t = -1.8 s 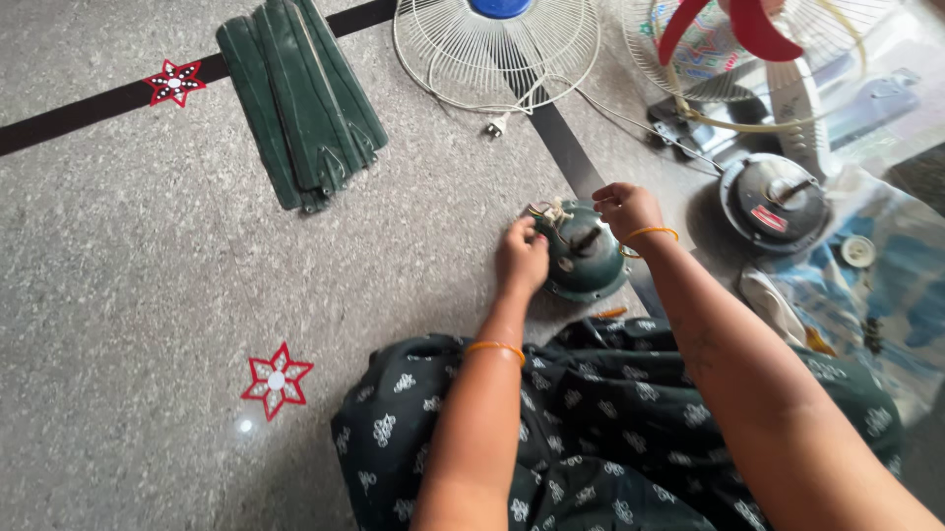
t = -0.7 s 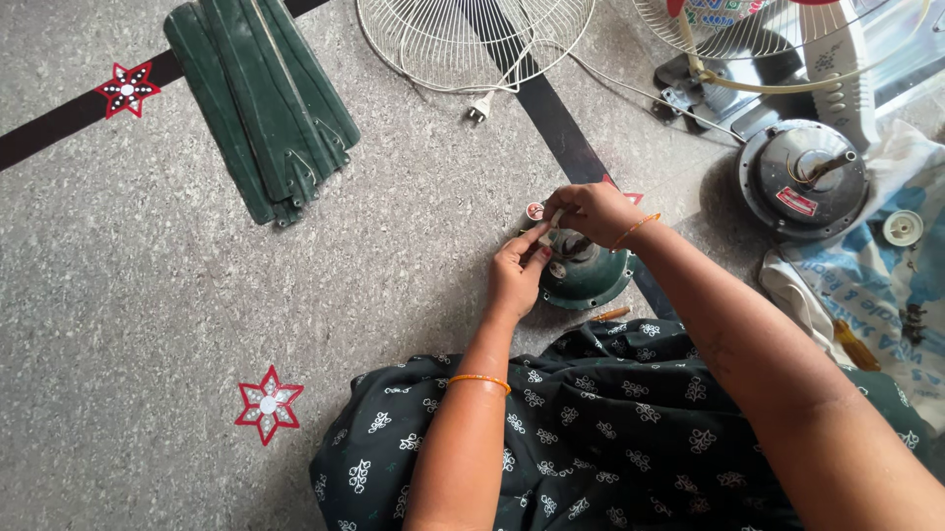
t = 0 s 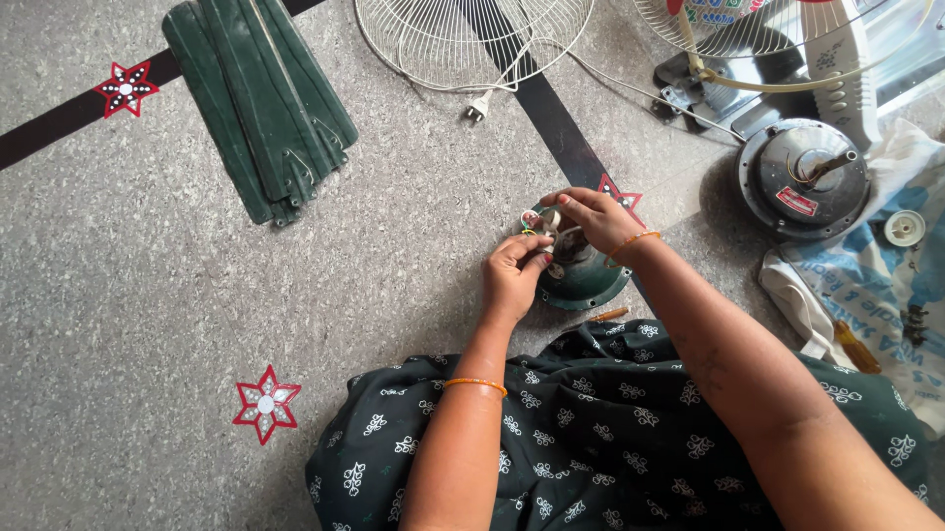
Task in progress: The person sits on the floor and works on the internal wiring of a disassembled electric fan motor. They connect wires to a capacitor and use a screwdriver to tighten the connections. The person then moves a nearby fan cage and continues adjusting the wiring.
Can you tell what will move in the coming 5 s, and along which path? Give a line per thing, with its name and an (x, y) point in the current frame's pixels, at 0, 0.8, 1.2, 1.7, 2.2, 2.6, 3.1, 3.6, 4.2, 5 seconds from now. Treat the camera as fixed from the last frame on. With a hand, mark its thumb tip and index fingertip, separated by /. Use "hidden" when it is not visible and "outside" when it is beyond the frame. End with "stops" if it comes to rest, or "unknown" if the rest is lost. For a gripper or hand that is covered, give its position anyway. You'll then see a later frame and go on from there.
grey cylindrical capacitor with wires: (530, 220) (558, 210) (558, 214) (521, 212) (518, 212) (524, 232) (516, 235) (526, 235) (513, 232) (523, 232)
white wire terminal block with ring clip: (546, 246) (545, 249) (531, 248) (530, 247) (530, 250) (531, 252) (542, 254) (538, 249) (519, 254) (521, 253)
left hand: (549, 255)/(549, 239) (545, 265)/(548, 251) (538, 252)/(535, 241) (530, 253)/(530, 243) (531, 255)/(530, 244) (533, 257)/(532, 248) (542, 259)/(539, 250) (538, 256)/(533, 245) (522, 259)/(516, 251) (526, 258)/(519, 251)
right hand: (560, 198)/(541, 204) (563, 207)/(556, 200) (558, 210)/(551, 206) (556, 249)/(536, 239) (542, 249)/(537, 237) (543, 257)/(517, 232) (553, 256)/(537, 238) (557, 242)/(561, 237) (554, 245)/(547, 238) (548, 257)/(552, 249)

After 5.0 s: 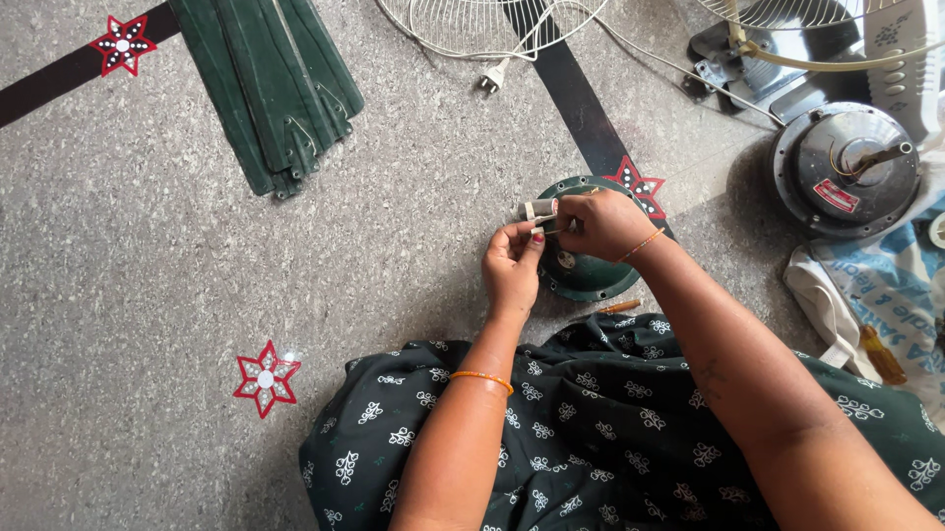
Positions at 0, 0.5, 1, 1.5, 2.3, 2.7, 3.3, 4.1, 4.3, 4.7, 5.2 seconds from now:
grey cylindrical capacitor with wires: (539, 208) (541, 207) (544, 208) (546, 208) (552, 203) (558, 201) stops

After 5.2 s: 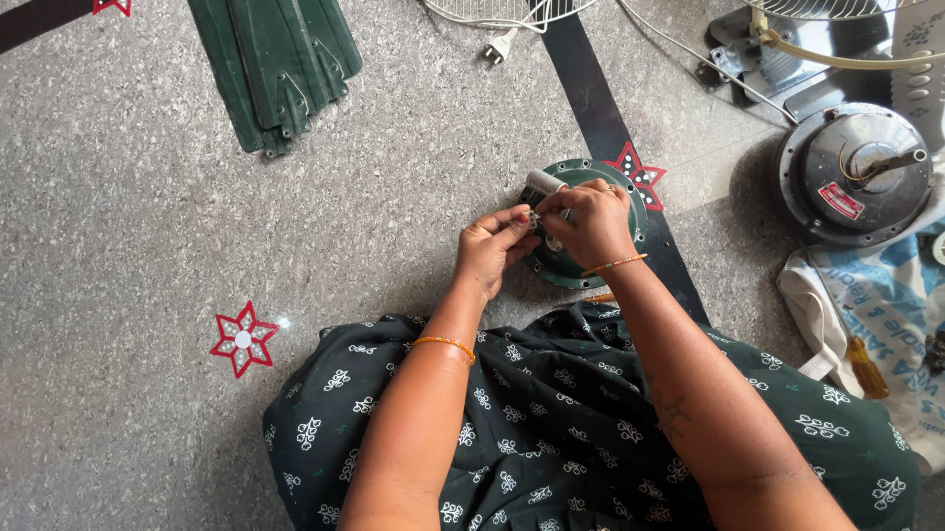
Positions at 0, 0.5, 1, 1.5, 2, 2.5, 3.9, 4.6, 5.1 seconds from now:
grey cylindrical capacitor with wires: (546, 183) (545, 184) (542, 181) (537, 182) (534, 181) (534, 183) (529, 187) stops
left hand: (524, 218)/(528, 211) (525, 218)/(528, 210) (527, 219)/(522, 208) (529, 216)/(526, 207) (532, 221)/(531, 215) (532, 229)/(526, 209) (539, 236)/(530, 208) stops
right hand: (544, 220)/(542, 211) (543, 221)/(541, 213) (542, 215)/(541, 205) (549, 208)/(558, 190) (554, 208)/(556, 193) (548, 211)/(559, 201) (546, 221)/(559, 205) (554, 223)/(570, 206) (552, 224)/(570, 207)

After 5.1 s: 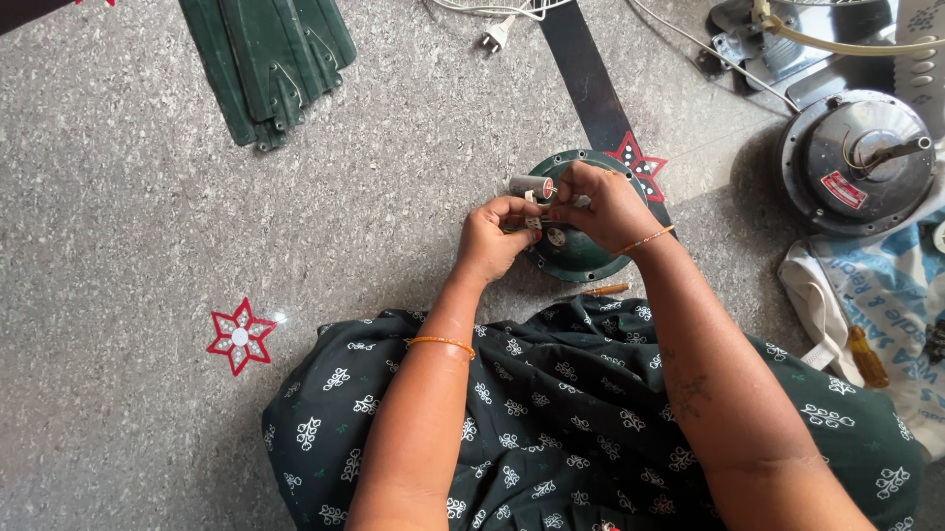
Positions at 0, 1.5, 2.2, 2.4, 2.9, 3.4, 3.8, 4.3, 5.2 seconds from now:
left hand: (538, 234)/(538, 214) (531, 217)/(528, 216) (527, 208)/(526, 213) (524, 210)/(523, 213) (526, 210)/(524, 210) (527, 211)/(524, 210) (533, 209)/(523, 204) (521, 229)/(523, 204) (526, 232)/(520, 212)
right hand: (553, 217)/(571, 199) (541, 223)/(541, 209) stops

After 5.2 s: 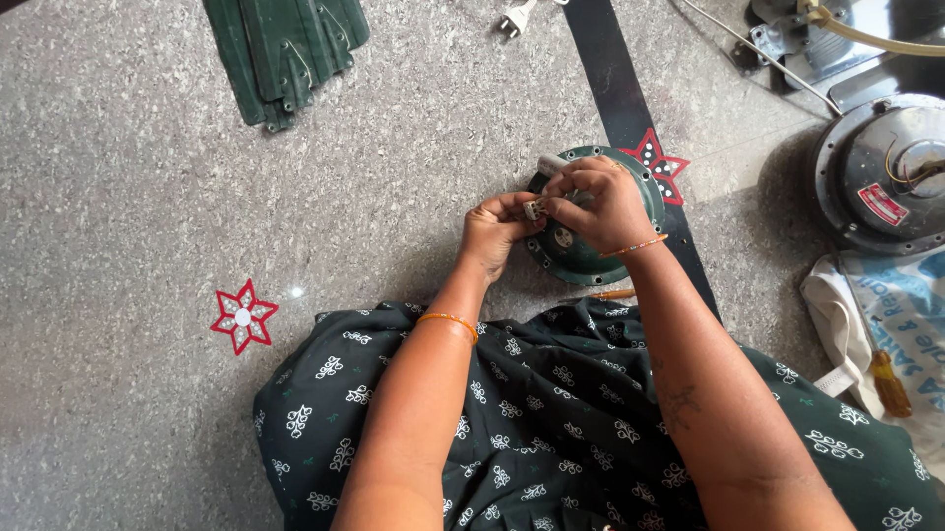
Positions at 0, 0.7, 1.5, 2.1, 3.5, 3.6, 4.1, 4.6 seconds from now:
white wire terminal block with ring clip: (533, 209) (535, 211) (536, 209) (544, 202) (552, 207) (551, 208) (556, 207) (558, 213)
left hand: (538, 221)/(534, 200) (541, 222)/(537, 200) (540, 217)/(538, 196) (551, 211)/(547, 187) (557, 217)/(560, 185) (559, 218)/(563, 184) (563, 217)/(563, 190) (564, 227)/(574, 185)
right hand: (549, 208)/(555, 196) (547, 210)/(554, 201) (545, 205)/(552, 200) (556, 197)/(556, 192) (565, 199)/(573, 191) (564, 200)/(572, 190) (568, 198)/(571, 187) (575, 196)/(588, 186)

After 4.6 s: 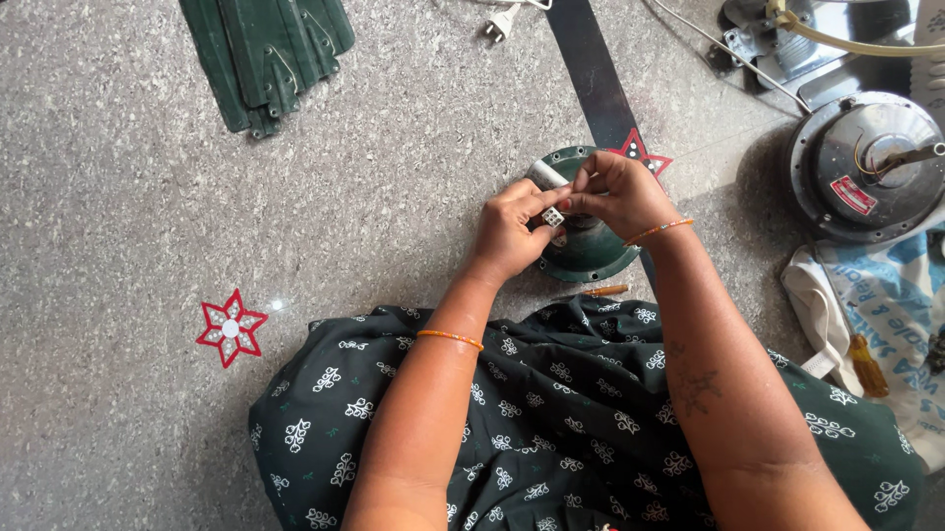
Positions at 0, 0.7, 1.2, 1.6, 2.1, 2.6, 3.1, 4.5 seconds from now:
white wire terminal block with ring clip: (552, 217) (554, 217) (559, 218) (564, 213) (569, 213) (572, 214) (568, 216) (576, 217)
left hand: (559, 230)/(568, 188) (560, 228)/(561, 203) (567, 231)/(567, 207) (572, 225)/(572, 201) (576, 224)/(577, 199) (574, 219)/(582, 196) (570, 217)/(582, 195) (578, 219)/(583, 169)
right hand: (567, 200)/(580, 189) (570, 193)/(591, 174) (754, 147)/(755, 150) (679, 236)/(688, 225) (709, 167)/(710, 164) (594, 218)/(593, 208) (579, 216)/(582, 203) (589, 217)/(592, 207)

